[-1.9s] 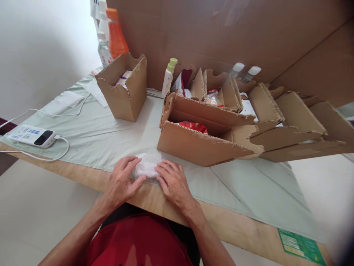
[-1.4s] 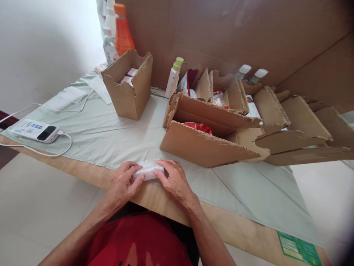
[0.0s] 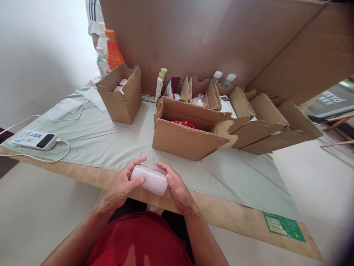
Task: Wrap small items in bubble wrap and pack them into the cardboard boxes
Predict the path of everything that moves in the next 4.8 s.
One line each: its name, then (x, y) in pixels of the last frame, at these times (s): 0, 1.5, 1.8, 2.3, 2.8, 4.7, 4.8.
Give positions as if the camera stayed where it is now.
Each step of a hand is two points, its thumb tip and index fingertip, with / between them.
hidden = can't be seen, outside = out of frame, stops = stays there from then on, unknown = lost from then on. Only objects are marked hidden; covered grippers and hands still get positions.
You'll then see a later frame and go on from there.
small bubble-wrapped bottle: (149, 180) (149, 177) (148, 181) (148, 182) (160, 184) (212, 129) (210, 133)
left hand: (145, 175)/(145, 159) (156, 178)/(152, 162) (154, 180)/(149, 166) (152, 172)/(148, 160) (161, 174)/(158, 162) unknown
right hand: (166, 174)/(156, 165) (150, 188)/(151, 173) (153, 190)/(150, 187) (152, 193)/(149, 190) (168, 196)/(160, 179) (214, 132)/(213, 127) (213, 136)/(216, 134)

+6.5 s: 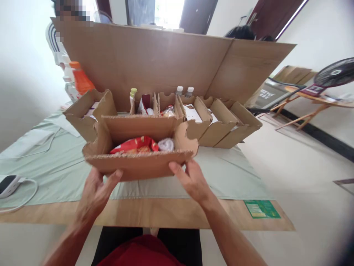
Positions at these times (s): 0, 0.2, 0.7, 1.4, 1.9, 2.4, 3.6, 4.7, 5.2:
small bubble-wrapped bottle: (166, 146) (193, 149) (148, 150) (114, 134) (121, 107) stops
cardboard box with red snack bags: (141, 150) (180, 149) (131, 161) (109, 151) (121, 123) (121, 118) stops
cardboard box with white and purple tissue packs: (90, 112) (90, 112) (90, 112) (90, 112) (90, 112) (90, 112) (130, 167) (174, 145) (174, 145)
long bubble wrap sheet: hidden hidden (67, 120) (67, 120) (67, 120) (67, 120) (67, 120) (67, 120) (81, 118)
left hand: (125, 166)/(118, 157) (149, 167)/(141, 152) (113, 185)/(105, 177) (119, 202)/(102, 183) (130, 154)/(120, 141) (131, 192)/(136, 178) (89, 191)/(80, 175) (77, 135)/(74, 135) (78, 126)/(76, 129)
right hand: (174, 163)/(173, 162) (196, 164)/(194, 165) (153, 161)/(155, 151) (131, 151)/(131, 142) (138, 148)/(136, 143) (130, 151)/(127, 150) (164, 159)/(163, 142) unknown

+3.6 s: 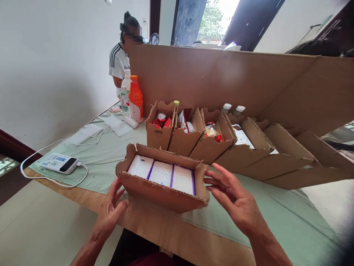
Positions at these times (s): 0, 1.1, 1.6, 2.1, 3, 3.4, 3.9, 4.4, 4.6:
cardboard box with white and purple tissue packs: (162, 180) (217, 170) stops
long bubble wrap sheet: (119, 124) (119, 124) (128, 124) (138, 165) (184, 243) (172, 227) (178, 218) (173, 216) (174, 217)
left hand: (127, 195)/(120, 175) (119, 136)/(116, 135) (121, 128)/(119, 130) (135, 179)/(135, 180) (193, 253)/(198, 228) (147, 192)/(149, 183) (131, 185)/(132, 177) (130, 188)/(131, 174) (129, 190)/(131, 175)

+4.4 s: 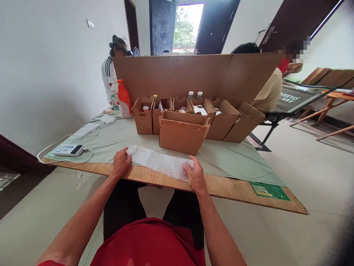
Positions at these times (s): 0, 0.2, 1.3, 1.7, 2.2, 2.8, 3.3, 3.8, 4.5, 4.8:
long bubble wrap sheet: (160, 163) (161, 163) (177, 164) (176, 157) (174, 162) (175, 161) (160, 157) (159, 157) (160, 161) (160, 161)
left hand: (129, 156)/(128, 148) (128, 156)/(128, 148) (153, 165)/(156, 155) (160, 161)/(163, 147) (144, 164)/(147, 154) (167, 167)/(170, 163) (160, 158)/(158, 151) (161, 157)/(165, 151) (147, 151)/(144, 148) (145, 152)/(143, 153)
right hand: (184, 164)/(188, 156) (186, 162)/(189, 155) (177, 166)/(175, 156) (197, 164)/(195, 159) (212, 169)/(211, 167) (204, 158)/(207, 161) (175, 152)/(173, 151) (174, 158)/(169, 154) (182, 157)/(183, 161) (175, 157)/(178, 161)

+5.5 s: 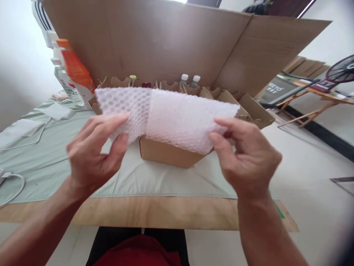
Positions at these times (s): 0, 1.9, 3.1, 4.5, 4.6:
cardboard box with white and purple tissue packs: (173, 151) (156, 147) (80, 167) (82, 109) (82, 109)
long bubble wrap sheet: (166, 118) (155, 140) (83, 160) (83, 95) (83, 95)
left hand: (125, 135)/(132, 119) (138, 156)/(127, 137) unknown
right hand: (208, 136)/(206, 121) (184, 154)/(192, 134) (121, 160)/(127, 135) (106, 158)/(101, 154) (102, 166)/(98, 161)

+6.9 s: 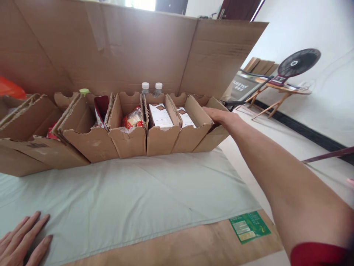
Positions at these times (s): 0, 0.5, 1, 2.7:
small folded bubble wrap piece: hidden hidden (180, 170) (122, 200)

